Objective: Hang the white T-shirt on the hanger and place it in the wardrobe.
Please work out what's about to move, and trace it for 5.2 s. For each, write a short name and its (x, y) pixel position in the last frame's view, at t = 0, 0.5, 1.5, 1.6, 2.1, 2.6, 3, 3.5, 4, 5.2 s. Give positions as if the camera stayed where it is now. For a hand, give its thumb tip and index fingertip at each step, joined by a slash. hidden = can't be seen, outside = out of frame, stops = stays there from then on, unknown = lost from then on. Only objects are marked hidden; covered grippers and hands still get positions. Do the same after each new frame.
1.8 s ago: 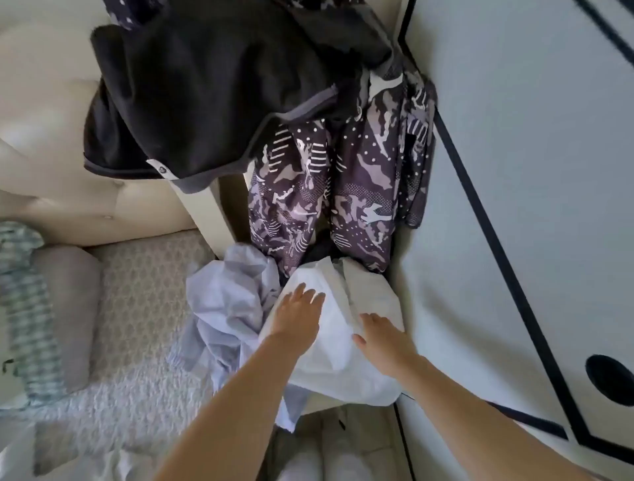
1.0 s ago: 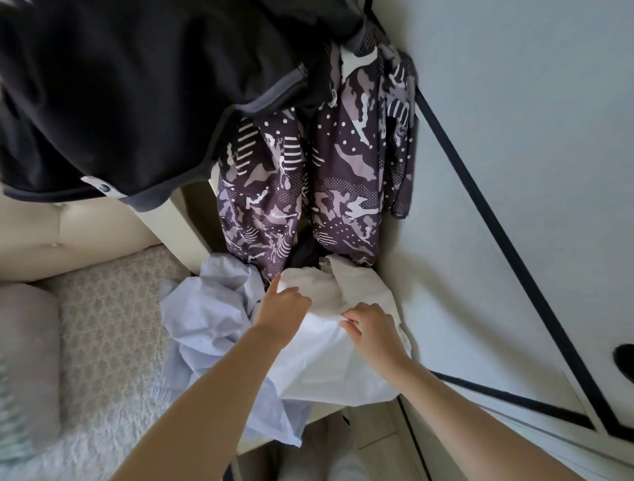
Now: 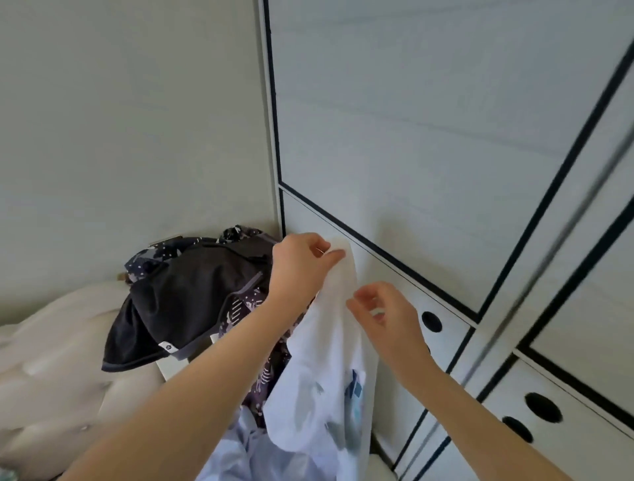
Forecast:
white printed T-shirt: (325, 372) (395, 395) outside outside outside outside hidden hidden hidden hidden
left hand: (340, 249)/(331, 252) (403, 218)/(398, 223) (617, 359)/(586, 340) outside outside outside unknown
right hand: (349, 300)/(354, 294) (394, 321)/(400, 325) outside outside outside outside unknown

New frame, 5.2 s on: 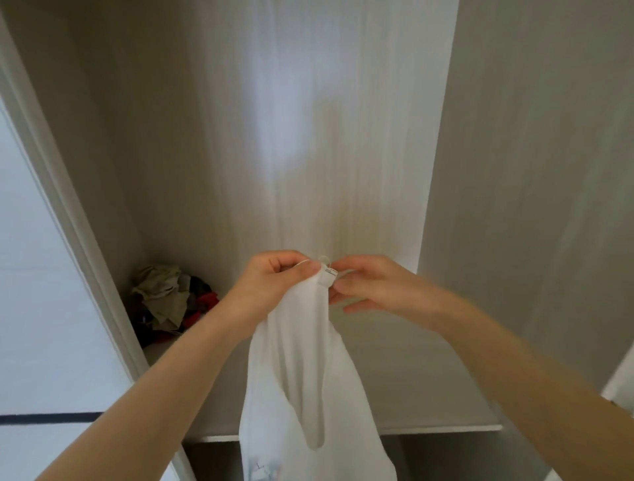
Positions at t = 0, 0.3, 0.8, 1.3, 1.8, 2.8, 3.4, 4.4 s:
white printed T-shirt: (312, 417) (360, 414) (382, 331) (390, 255) (371, 232) (345, 147) (353, 117) (344, 144)
left hand: (317, 265)/(322, 274) (336, 248)/(336, 260) (281, 247)/(273, 243) (309, 105)/(308, 112) (332, 86)/(328, 101) outside outside (357, 33)/(344, 37)
right hand: (329, 286)/(320, 281) (345, 287)/(355, 296) (389, 157)/(390, 176) (425, 47)/(433, 75) (433, 87)/(433, 95) outside outside outside

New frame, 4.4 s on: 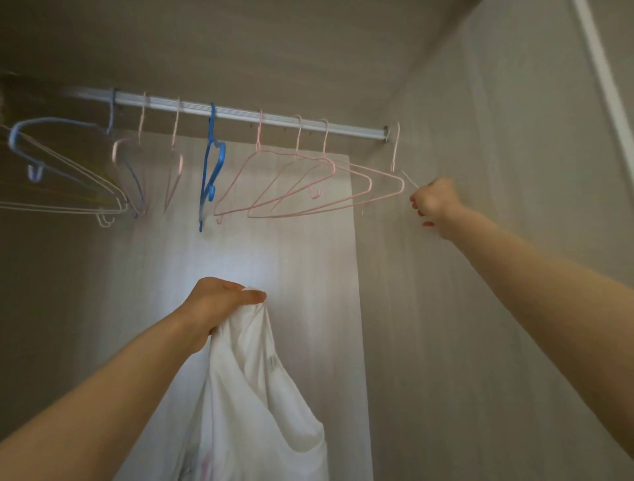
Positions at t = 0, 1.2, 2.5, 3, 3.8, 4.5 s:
white printed T-shirt: (253, 422) outside outside outside outside outside
pink wire hanger: (398, 193) (276, 460) outside (196, 430) (136, 440) (177, 437)
left hand: (266, 296)/(254, 295) (123, 474)/outside (219, 373)/(181, 409) (186, 347)/(179, 372) (123, 361)/(121, 391) (173, 378)/(152, 403)
right hand: (418, 194)/(414, 198) (365, 444)/(344, 458) outside outside outside (275, 413)/(281, 426)

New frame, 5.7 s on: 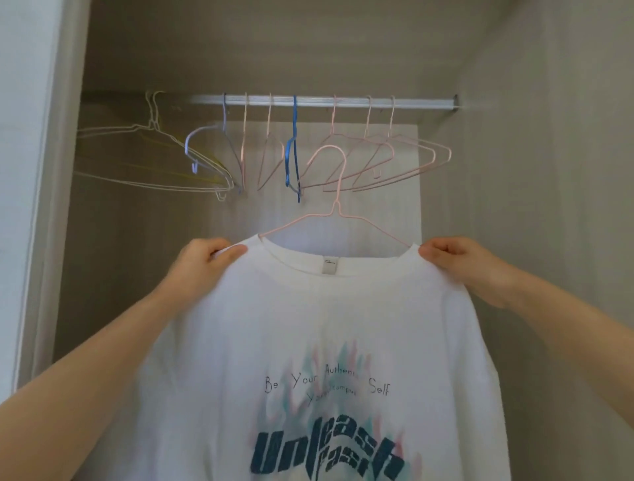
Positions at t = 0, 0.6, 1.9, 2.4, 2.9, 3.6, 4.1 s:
white printed T-shirt: (322, 392) (371, 387) (521, 358) (456, 288) (430, 243) (411, 251) (415, 273)
pink wire hanger: (337, 236) (374, 256) (477, 211) (456, 173) (432, 145) (420, 162) (425, 167)
left hand: (241, 246)/(218, 265) (293, 259)/(278, 281) (522, 280)/(510, 246) (491, 262)/(474, 214) (448, 208)/(449, 191) (438, 224)/(440, 209) (414, 272)/(419, 254)
right hand: (419, 250)/(417, 266) (449, 267)/(442, 264) (518, 206)/(520, 213) (482, 167)/(487, 168) (455, 137)/(457, 136) (447, 165)/(442, 158) (442, 213)/(439, 194)

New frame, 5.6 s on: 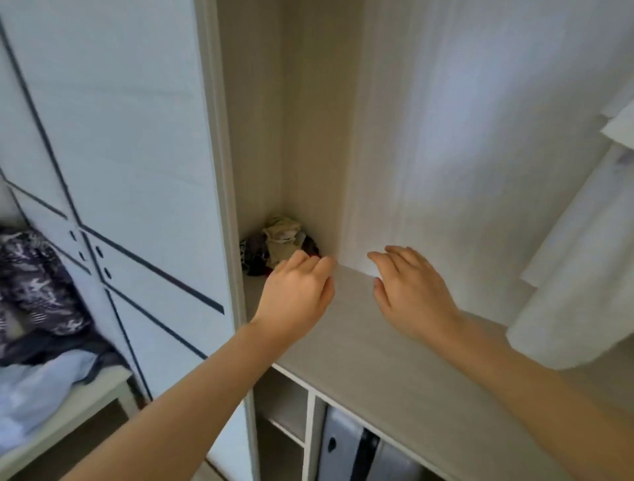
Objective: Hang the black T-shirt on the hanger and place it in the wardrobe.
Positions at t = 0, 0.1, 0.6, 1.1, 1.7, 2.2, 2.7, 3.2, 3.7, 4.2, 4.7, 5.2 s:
left hand: (328, 276)/(329, 266) (295, 296)/(296, 285) (102, 387)/(104, 366) outside outside outside outside outside outside outside outside outside
right hand: (383, 287)/(380, 260) (353, 297)/(348, 272) (170, 361)/(163, 337) (35, 371)/(32, 355) (3, 309)/(2, 307) outside outside outside outside outside outside outside

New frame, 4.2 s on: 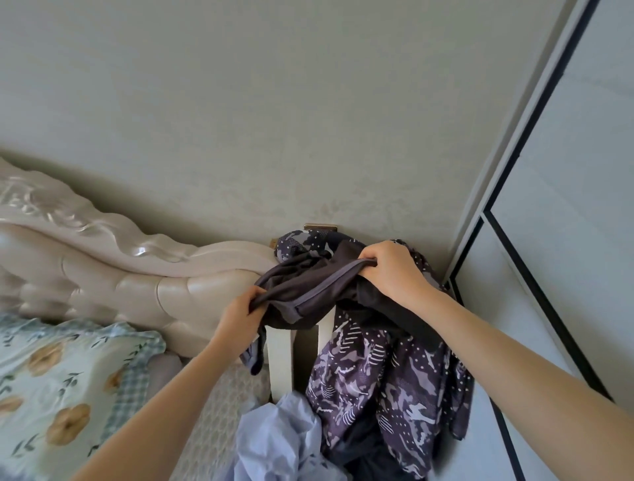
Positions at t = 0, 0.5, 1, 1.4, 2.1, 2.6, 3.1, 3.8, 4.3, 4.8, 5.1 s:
black T-shirt with grey trim: (322, 288) (309, 326) (229, 458) outside outside outside hidden hidden hidden hidden hidden
left hand: (265, 302)/(272, 302) (230, 326)/(217, 319) (121, 419)/(93, 446) (140, 471)/outside outside outside outside unknown
right hand: (361, 264)/(359, 274) (356, 284)/(350, 296) (314, 401)/(324, 430) outside outside outside unknown

